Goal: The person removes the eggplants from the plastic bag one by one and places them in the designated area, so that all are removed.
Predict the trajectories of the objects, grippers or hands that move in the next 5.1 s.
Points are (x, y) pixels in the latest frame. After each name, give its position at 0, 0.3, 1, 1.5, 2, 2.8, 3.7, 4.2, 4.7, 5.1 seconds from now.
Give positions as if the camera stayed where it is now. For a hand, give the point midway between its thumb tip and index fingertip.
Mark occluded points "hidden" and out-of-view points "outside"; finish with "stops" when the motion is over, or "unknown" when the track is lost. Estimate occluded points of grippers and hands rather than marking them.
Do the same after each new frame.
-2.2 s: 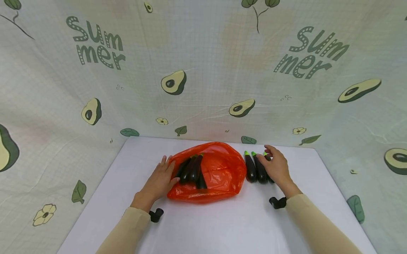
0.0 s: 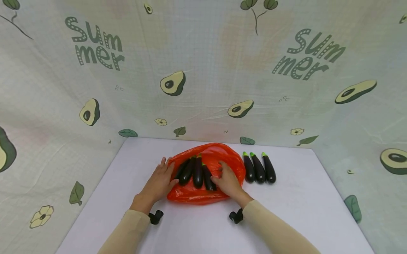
dark purple eggplant: (208, 178) (207, 177) (211, 176) (215, 170) (219, 169) (223, 167) (233, 165) (239, 163) (249, 161) (259, 160)
right hand: (215, 171) (209, 173) (212, 173) (217, 167) (222, 166) (226, 163) (236, 161) (243, 159) (254, 157) (263, 156)

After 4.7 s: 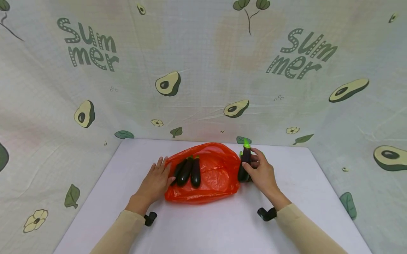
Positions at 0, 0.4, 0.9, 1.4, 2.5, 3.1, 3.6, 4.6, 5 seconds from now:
dark purple eggplant: (245, 161) (254, 159) (262, 157) (274, 154) (282, 160) (279, 164) (277, 166) (274, 168) (274, 168)
right hand: (250, 157) (259, 155) (268, 153) (280, 150) (288, 155) (285, 158) (281, 161) (278, 164) (279, 164)

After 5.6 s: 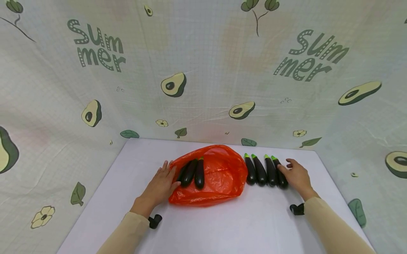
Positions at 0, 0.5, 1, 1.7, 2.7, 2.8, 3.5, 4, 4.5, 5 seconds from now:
right hand: (287, 164) (282, 161) (275, 160) (252, 156) (209, 161) (206, 161) (199, 164) (197, 165) (199, 169) (205, 169)

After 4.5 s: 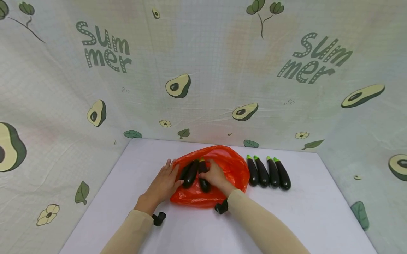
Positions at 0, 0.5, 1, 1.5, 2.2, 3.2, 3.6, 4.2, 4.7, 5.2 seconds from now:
dark purple eggplant: (203, 176) (208, 175) (213, 172) (216, 172) (222, 170) (233, 167) (239, 165) (249, 162) (257, 161) (269, 159)
right hand: (202, 169) (208, 170) (213, 168) (218, 168) (225, 166) (237, 163) (243, 161) (254, 156) (262, 155) (275, 154)

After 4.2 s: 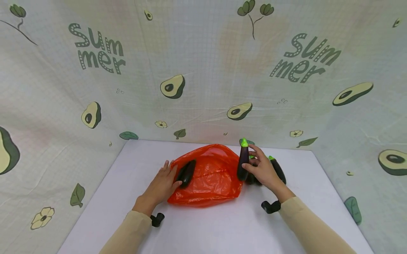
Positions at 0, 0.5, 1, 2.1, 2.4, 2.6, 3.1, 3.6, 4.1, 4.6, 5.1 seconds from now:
dark purple eggplant: (244, 160) (252, 160) (264, 157) (284, 158) (290, 161) (292, 164) (290, 169) (289, 172) stops
right hand: (248, 155) (257, 154) (270, 152) (289, 153) (295, 155) (297, 158) (295, 165) stops

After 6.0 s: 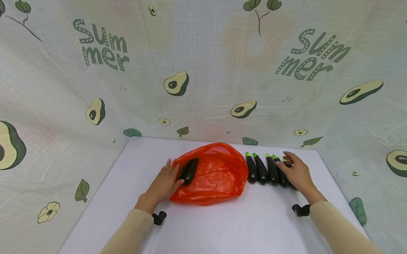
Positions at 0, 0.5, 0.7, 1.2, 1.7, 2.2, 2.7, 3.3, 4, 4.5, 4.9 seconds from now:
dark purple eggplant: (191, 171) (191, 171) (191, 171) (191, 171) (191, 171) (191, 171) (190, 172) (189, 172) (201, 171) (211, 169) (218, 168)
right hand: (284, 158) (261, 155) (249, 155) (220, 158) (205, 160) (199, 163) (196, 163) (193, 164) (202, 167) (212, 166) (220, 165)

